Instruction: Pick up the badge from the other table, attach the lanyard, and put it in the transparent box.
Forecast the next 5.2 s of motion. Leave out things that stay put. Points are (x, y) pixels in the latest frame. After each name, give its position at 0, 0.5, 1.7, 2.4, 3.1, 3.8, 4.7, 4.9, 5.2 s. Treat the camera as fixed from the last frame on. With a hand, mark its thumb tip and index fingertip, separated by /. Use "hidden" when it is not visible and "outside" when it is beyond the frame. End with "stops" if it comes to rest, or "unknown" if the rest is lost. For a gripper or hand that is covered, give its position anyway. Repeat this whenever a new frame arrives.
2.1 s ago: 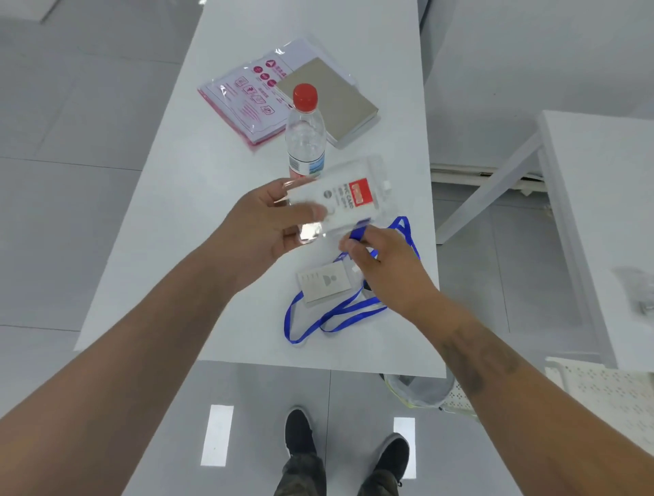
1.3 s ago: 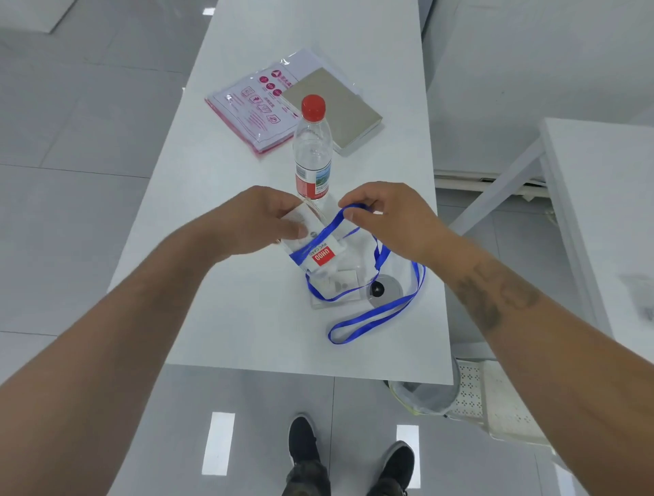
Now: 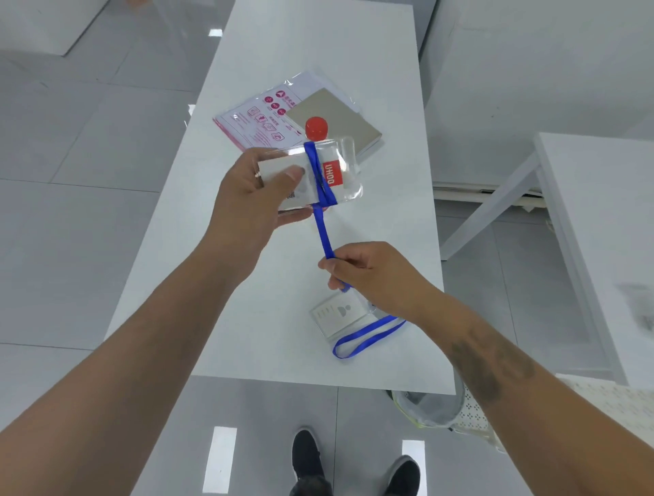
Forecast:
red-logo badge with blue lanyard: (311, 177) (325, 267) (324, 218) (297, 348) (310, 280) (302, 213) (305, 278) (279, 273) (284, 286)
white card badge with blue lanyard: (339, 313) (339, 313) (339, 313) (359, 300) (382, 285) (384, 306) (363, 290) (379, 259) (384, 275)
left hand: (294, 170)/(289, 155) (322, 248)/(325, 235) (305, 210)/(323, 190) (298, 327)/(300, 335) (314, 271)/(312, 262) (290, 208)/(293, 188) (302, 270)/(306, 264) (280, 272)/(283, 272) (281, 279)/(289, 276)
right hand: (324, 260)/(324, 274) (357, 215)/(350, 215) (371, 281)/(353, 276) (380, 239)/(367, 238) (397, 244)/(385, 251) (394, 269)/(390, 287) (435, 211)/(430, 250) (463, 196)/(448, 225) (453, 218)/(450, 243)

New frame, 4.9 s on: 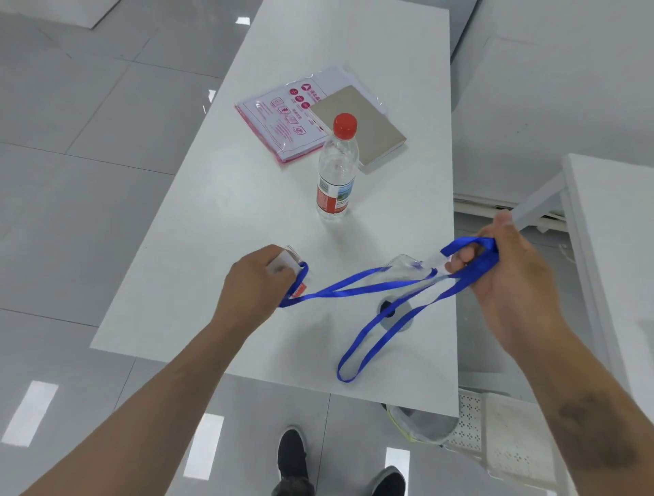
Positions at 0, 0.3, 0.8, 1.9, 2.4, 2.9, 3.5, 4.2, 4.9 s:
red-logo badge with blue lanyard: (290, 273) (294, 287) (335, 298) (325, 246) (301, 236) (302, 260) (355, 272) (350, 321) (350, 298)
white card badge with blue lanyard: (403, 272) (402, 288) (401, 299) (402, 312) (394, 314) (444, 247) (379, 258) stops
left hand: (291, 272)/(294, 272) (292, 280)/(300, 277) (335, 291)/(338, 285) (320, 235)/(320, 228) (293, 228)/(290, 220) (297, 247)/(299, 238) (343, 259)/(348, 250) (345, 306)/(351, 301) (344, 285)/(347, 279)
right hand: (497, 213)/(478, 243) (480, 235)/(475, 261) (432, 286)/(434, 287) (437, 324)/(436, 319) (435, 323)/(431, 320) (463, 275)/(456, 274) (388, 278)/(378, 276) (390, 281)/(383, 286) (379, 307)/(369, 303)

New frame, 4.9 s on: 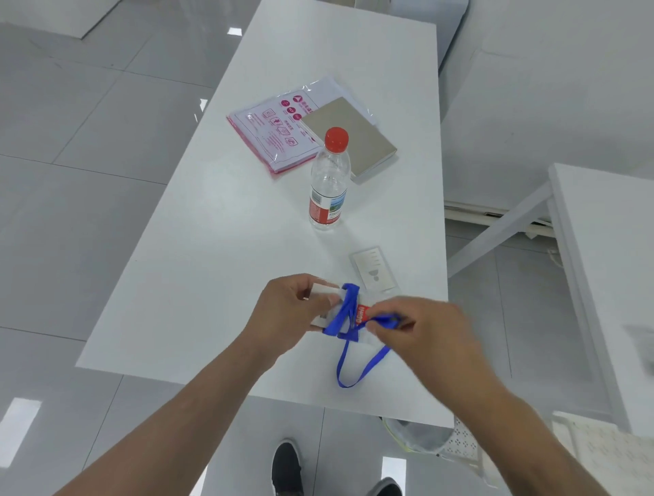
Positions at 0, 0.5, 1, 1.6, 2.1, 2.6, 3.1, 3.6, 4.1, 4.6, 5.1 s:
red-logo badge with blue lanyard: (344, 312) (393, 331) (612, 395) outside outside outside outside outside outside hidden hidden
left hand: (337, 298)/(341, 292) (381, 322)/(389, 312) (587, 378)/(596, 376) outside outside outside outside outside outside (625, 455)/(601, 427) (389, 341)/(387, 328)
right hand: (373, 321)/(363, 317) (411, 309)/(423, 315) (651, 381)/(650, 389) outside outside outside outside outside outside outside (475, 356)/(466, 351)

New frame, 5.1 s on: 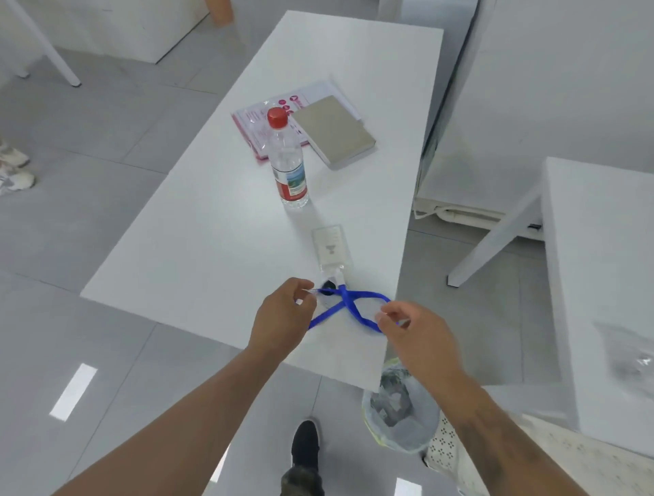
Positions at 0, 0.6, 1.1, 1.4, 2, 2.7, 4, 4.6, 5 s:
white card badge with blue lanyard: (331, 248) (318, 249) (321, 254) (350, 234) (335, 279) (337, 283) (633, 416) outside outside
left hand: (308, 292)/(312, 284) (305, 244)/(297, 234) (302, 246)/(306, 248) (326, 223)/(331, 223) (316, 252)/(323, 252) (315, 256)/(323, 254) outside/(652, 415) outside outside
right hand: (382, 311)/(379, 309) (334, 270)/(338, 274) (357, 250)/(358, 240) (345, 258)/(338, 276) (358, 226)/(354, 228) (355, 221)/(347, 218) outside outside outside

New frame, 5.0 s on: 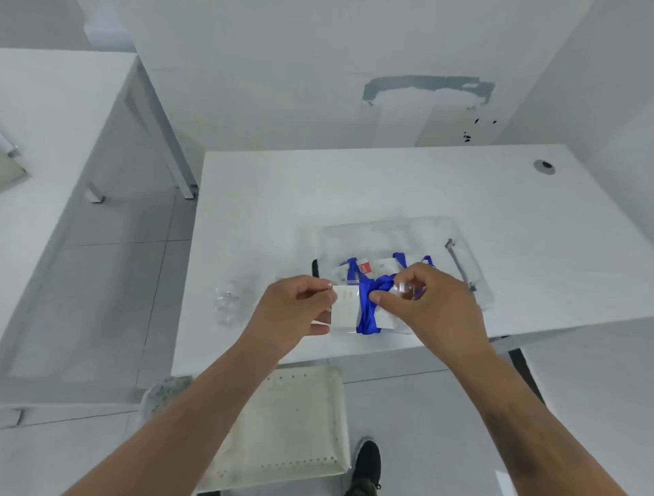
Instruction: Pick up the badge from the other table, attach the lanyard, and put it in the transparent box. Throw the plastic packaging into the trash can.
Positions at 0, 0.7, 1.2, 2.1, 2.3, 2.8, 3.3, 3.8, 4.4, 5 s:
white card badge with blue lanyard: (366, 307) (401, 266) (401, 268) (403, 266) (403, 266) (403, 266) (403, 266) (403, 266) hidden hidden
crumpled clear plastic packaging: (228, 304) (228, 304) (228, 304) (228, 304) (228, 304) (228, 304) (232, 291) (185, 301) (67, 400) (144, 412)
clear plastic packaging with barcode label: (273, 296) (273, 296) (273, 296) (273, 296) (273, 296) (273, 296) (281, 292) (251, 300) (114, 397) (185, 412)
left hand: (329, 295)/(334, 291) (385, 254)/(387, 253) (392, 259)/(381, 246) (404, 308)/(383, 269) (310, 326)/(291, 288) (176, 327)/(176, 309) (235, 295)/(211, 283) (185, 303)/(172, 280) (50, 410)/(46, 383) (139, 421)/(135, 400)
right hand: (374, 292)/(399, 296) (421, 247)/(434, 248) (416, 250)/(419, 246) (473, 315)/(480, 271) (378, 349)/(386, 306) (242, 336)/(260, 316) (257, 292)/(286, 280) (228, 304)/(245, 280) (74, 408)/(98, 378) (164, 422)/(180, 402)

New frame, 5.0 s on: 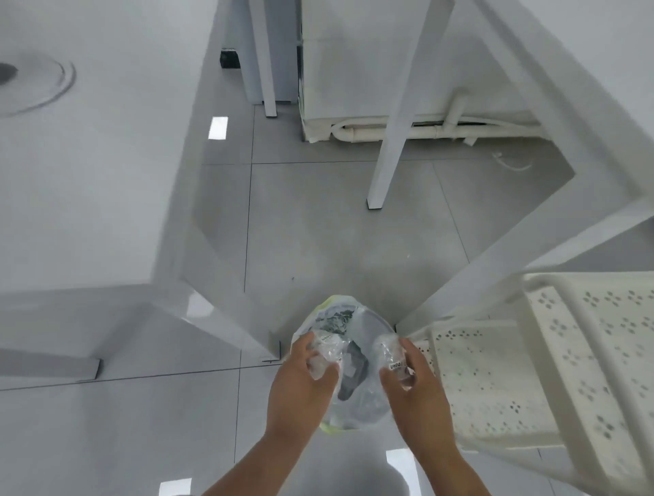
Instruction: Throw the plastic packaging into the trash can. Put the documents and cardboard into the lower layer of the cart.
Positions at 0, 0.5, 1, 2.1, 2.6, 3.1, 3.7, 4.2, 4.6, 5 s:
clear plastic packaging with barcode label: (392, 357) (367, 353) hidden hidden hidden hidden hidden hidden hidden hidden
left hand: (338, 364)/(316, 332) (336, 354)/(317, 326) (359, 351)/(333, 313) unknown
right hand: (383, 368)/(398, 336) (363, 363)/(382, 334) (371, 356)/(394, 323) unknown

